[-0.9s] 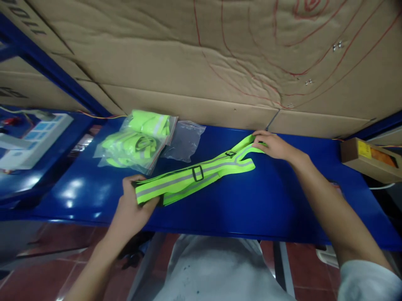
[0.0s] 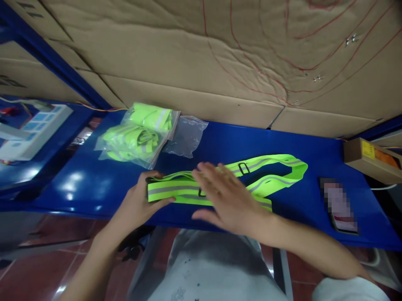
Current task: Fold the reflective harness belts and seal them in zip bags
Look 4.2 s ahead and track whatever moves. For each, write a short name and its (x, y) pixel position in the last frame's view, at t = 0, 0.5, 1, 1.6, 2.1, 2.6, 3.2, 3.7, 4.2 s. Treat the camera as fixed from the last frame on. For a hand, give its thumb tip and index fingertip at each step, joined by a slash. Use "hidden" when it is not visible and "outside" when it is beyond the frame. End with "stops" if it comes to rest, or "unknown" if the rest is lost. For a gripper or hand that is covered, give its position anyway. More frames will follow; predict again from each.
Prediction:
neon yellow reflective harness belt: (236, 176) (232, 177) (229, 178) (229, 182) (240, 194) (240, 188) (239, 179) (233, 181) (259, 184)
left hand: (174, 196)/(160, 177) (172, 208)/(166, 181) (163, 185)/(161, 177) (171, 176)/(167, 179) (220, 208)/(211, 177) (238, 153)/(227, 142) (213, 187)/(212, 157) (206, 165)/(208, 154) (233, 177)/(239, 157)
right hand: (197, 208)/(193, 169) (201, 204)/(201, 173) (210, 197)/(204, 183) (217, 200)/(206, 175) (204, 228)/(200, 166) (209, 197)/(202, 195) (216, 191)/(210, 194) (224, 197)/(212, 175) (230, 184)/(222, 169)

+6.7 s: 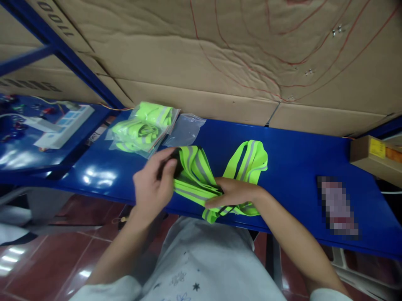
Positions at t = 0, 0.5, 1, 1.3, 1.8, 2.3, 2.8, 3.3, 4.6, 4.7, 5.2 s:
neon yellow reflective harness belt: (214, 184) (159, 137) (226, 158) (229, 167) (237, 164) (240, 164) (241, 164) (246, 163) (256, 162) (256, 161) (257, 153)
right hand: (204, 209)/(196, 193) (211, 206)/(201, 184) (246, 167)/(245, 161) (228, 183)/(229, 147) (204, 176)/(199, 163) (208, 179)/(199, 169) (212, 178)/(200, 171) (218, 175)/(209, 167) (222, 177)/(213, 167) (222, 177)/(214, 167) (232, 166)/(230, 155)

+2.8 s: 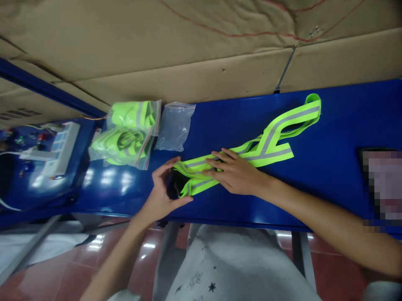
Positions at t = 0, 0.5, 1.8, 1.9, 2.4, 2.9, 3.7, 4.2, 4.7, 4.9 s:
neon yellow reflective harness belt: (248, 155) (255, 150) (268, 148) (268, 147) (268, 136) (259, 148) (244, 157) (240, 161) (261, 145) (262, 142)
left hand: (192, 196)/(175, 164) (208, 191)/(202, 160) (214, 196)/(215, 182) (222, 191)/(217, 179) (231, 204)/(236, 166) (231, 187)/(238, 174) (216, 192)/(224, 180) (221, 196)/(222, 184) (257, 181)/(245, 168) (254, 171)/(244, 162)
right hand: (216, 177)/(202, 172) (223, 173)/(211, 164) (228, 173)/(215, 164) (228, 173)/(216, 163) (238, 159)/(233, 145) (243, 155)/(239, 136) (291, 155)/(288, 115) (245, 166)/(235, 150) (248, 161)/(237, 150) (248, 161)/(238, 151)

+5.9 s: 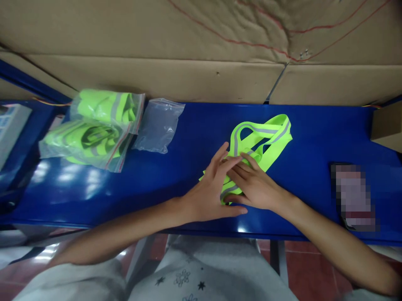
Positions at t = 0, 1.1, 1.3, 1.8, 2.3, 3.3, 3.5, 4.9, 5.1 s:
neon yellow reflective harness belt: (251, 152) (245, 164) (246, 166) (237, 165) (234, 169) stops
left hand: (247, 212)/(241, 157) (228, 201)/(231, 188) (230, 203)/(231, 188) (206, 187)/(214, 180) (200, 187)/(208, 182) (200, 186)/(207, 179) (201, 186)/(207, 179) (199, 191)/(206, 185) (201, 192)/(209, 186)
right hand: (224, 199)/(220, 169) (243, 163)/(240, 156) (252, 152)/(251, 136) (279, 155)/(277, 148) (280, 148)/(275, 147) (287, 168)/(277, 158) (288, 170)/(279, 162) (228, 195)/(218, 174) (226, 193)/(217, 175)

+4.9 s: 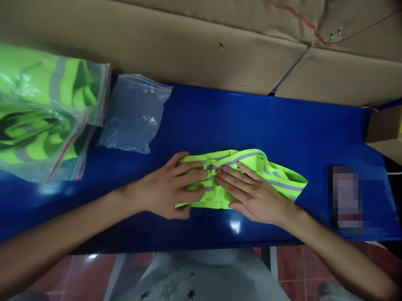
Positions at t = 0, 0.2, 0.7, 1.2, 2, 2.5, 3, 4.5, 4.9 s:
neon yellow reflective harness belt: (234, 176) (234, 177) (238, 179) (234, 183) (242, 184) (240, 188) (248, 189) (245, 199) (247, 198)
left hand: (193, 201)/(202, 193) (196, 203)/(206, 196) (200, 205)/(216, 196) (194, 215)/(202, 203) (199, 213)/(211, 206) (170, 206)/(201, 206) (203, 217)/(218, 213) (224, 238)/(239, 211) (229, 223)/(241, 219)
right hand: (227, 205)/(216, 180) (226, 203)/(215, 181) (229, 194)/(217, 183) (221, 211)/(216, 181) (220, 207)/(211, 183) (222, 207)/(212, 185) (223, 212)/(215, 179) (242, 215)/(240, 182) (250, 211)/(244, 186)

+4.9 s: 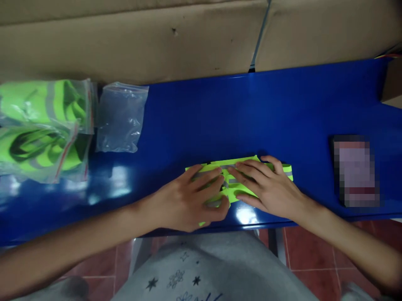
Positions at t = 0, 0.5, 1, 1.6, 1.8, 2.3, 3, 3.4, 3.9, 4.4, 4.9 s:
neon yellow reflective harness belt: (232, 182) (231, 185) (230, 186) (249, 185) (249, 182) (251, 181) (254, 187) (240, 198) (234, 202) (231, 200) (249, 215)
empty clear zip bag: (121, 117) (121, 117) (121, 117) (121, 117) (121, 117) (121, 117) (121, 117) (121, 117) (121, 117) (121, 117) (146, 120)
left hand: (214, 208)/(225, 202) (210, 236)/(225, 200) (206, 206)/(225, 202) (261, 218)/(269, 206) (265, 213)/(273, 203) (246, 209)/(261, 195) (252, 207)/(266, 203) (247, 239)/(250, 210) (243, 231)/(246, 213) (236, 242)/(253, 218) (169, 145)/(163, 132)
right hand: (237, 194)/(229, 171) (238, 194)/(229, 170) (238, 194)/(230, 170) (247, 199)/(239, 178) (261, 194)/(251, 172) (265, 209)/(261, 164) (280, 192)/(285, 169) (256, 211)/(252, 199) (237, 242)/(242, 205) (230, 224)/(218, 214) (249, 216)/(240, 217)

